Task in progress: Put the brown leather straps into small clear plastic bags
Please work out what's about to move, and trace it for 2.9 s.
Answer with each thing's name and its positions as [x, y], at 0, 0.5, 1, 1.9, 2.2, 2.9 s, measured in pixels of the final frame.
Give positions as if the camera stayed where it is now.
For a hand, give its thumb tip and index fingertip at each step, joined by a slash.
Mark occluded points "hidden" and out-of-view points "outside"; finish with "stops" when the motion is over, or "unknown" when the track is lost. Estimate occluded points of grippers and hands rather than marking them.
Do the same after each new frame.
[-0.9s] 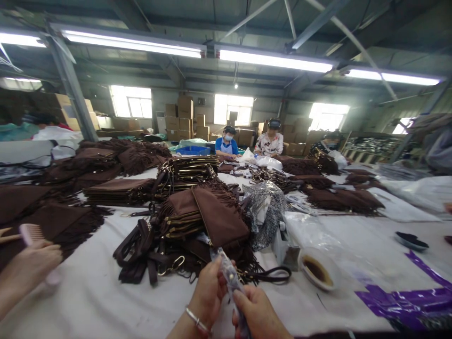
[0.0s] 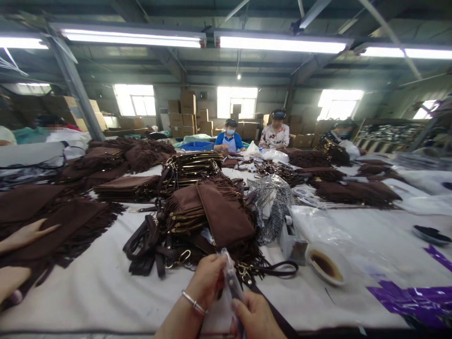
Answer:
brown strap in a clear plastic sleeve: [234, 285] [235, 287] [234, 288] [235, 320] [240, 313] [211, 303]
left hand: [229, 253]/[229, 260] [230, 246]/[230, 249] [229, 258]/[234, 265] [232, 268]/[233, 277] [227, 250]/[228, 257] [220, 266]/[219, 282]
right hand: [232, 300]/[233, 312] [231, 299]/[233, 310] [230, 297]/[232, 312] [227, 296]/[228, 310] [236, 321]/[236, 334] [226, 271]/[217, 270]

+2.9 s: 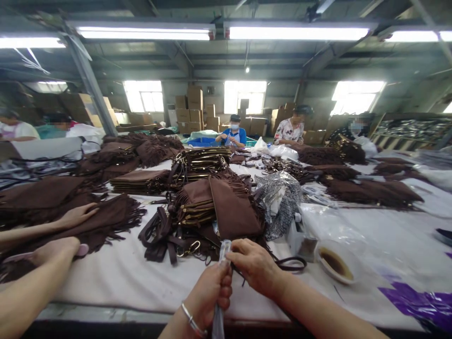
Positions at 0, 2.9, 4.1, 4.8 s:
brown strap in a clear plastic sleeve: [221, 290] hidden [227, 284] [234, 283]
right hand: [236, 262]/[227, 261] [314, 254]/[313, 260] [231, 278]/[232, 282] [240, 286]/[238, 279]

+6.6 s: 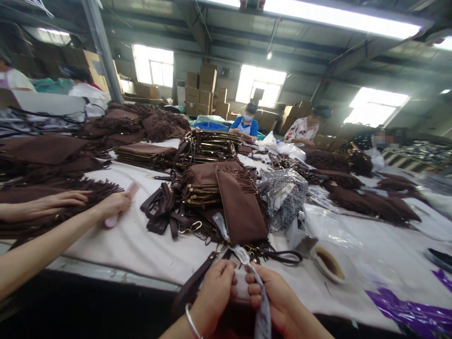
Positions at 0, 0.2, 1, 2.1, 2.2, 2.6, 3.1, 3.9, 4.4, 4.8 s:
brown strap in a clear plastic sleeve: [260, 290] [269, 297] [271, 301] [275, 309] [275, 309] [275, 310] [274, 310] [266, 303] [250, 289] [260, 304]
left hand: [233, 265]/[239, 270] [249, 268]/[252, 269] [248, 267]/[247, 276] unknown
right hand: [247, 264]/[248, 269] [249, 264]/[248, 269] [248, 262]/[250, 273] [249, 267]/[249, 276] [248, 268]/[249, 276] [248, 269]/[252, 278] [248, 266]/[250, 279] [248, 261]/[253, 279] [248, 270]/[251, 283] [250, 265]/[251, 284]

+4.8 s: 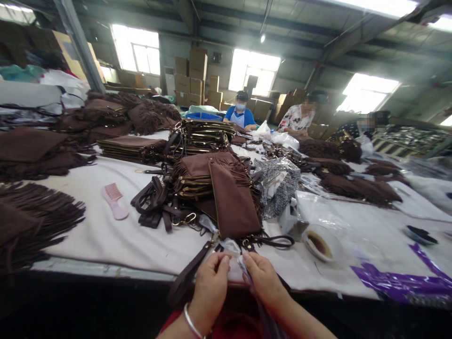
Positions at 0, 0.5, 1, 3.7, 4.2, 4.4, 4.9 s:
brown strap in a clear plastic sleeve: [253, 287] [248, 286] [241, 266] hidden hidden hidden hidden
stack of brown fringed pouches: [215, 189] [215, 189] [215, 189] [215, 189] [215, 171] [213, 169] [209, 168]
left hand: [234, 259]/[237, 261] [242, 261]/[240, 264] [245, 259]/[243, 264] [167, 184]/[168, 182] [196, 192]/[198, 176] [203, 189]/[215, 175] [207, 177]/[212, 171]
right hand: [243, 252]/[244, 270] [243, 260]/[246, 278] [244, 266]/[241, 275] unknown

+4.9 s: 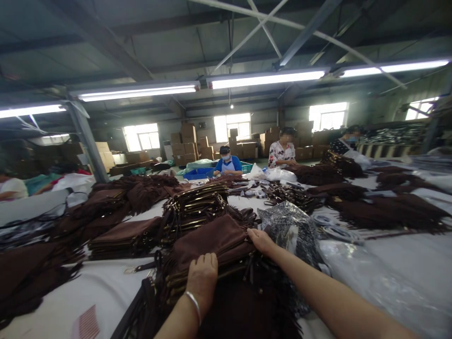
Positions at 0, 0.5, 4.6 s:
stack of brown fringed pouches: [210, 250] [194, 274] [199, 306]
left hand: [208, 270]/[214, 255] [149, 311]/[167, 281] outside
right hand: [248, 229]/[245, 237] [244, 282]/[239, 279] outside

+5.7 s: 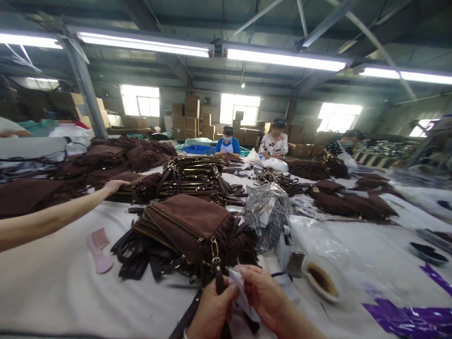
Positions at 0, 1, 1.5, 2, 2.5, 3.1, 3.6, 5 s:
brown leather strap with gold clasp: [220, 282] [218, 285] [219, 286] [215, 279] [223, 285] [225, 304] [223, 301] [234, 300]
small clear plastic bag: [239, 287] [244, 299] [245, 297] [245, 310] [249, 335] outside outside outside
left hand: [240, 282]/[234, 289] [237, 290]/[233, 289] [232, 284]/[233, 294] [225, 286]/[226, 300] [231, 287]/[233, 291] [236, 303]/[236, 311] [233, 312]/[236, 311] [239, 301]/[241, 300]
right hand: [240, 271]/[236, 272] [236, 278]/[242, 286] [238, 279]/[242, 291] [241, 300]/[248, 309] [247, 324]/[247, 336] outside outside [249, 338]/outside

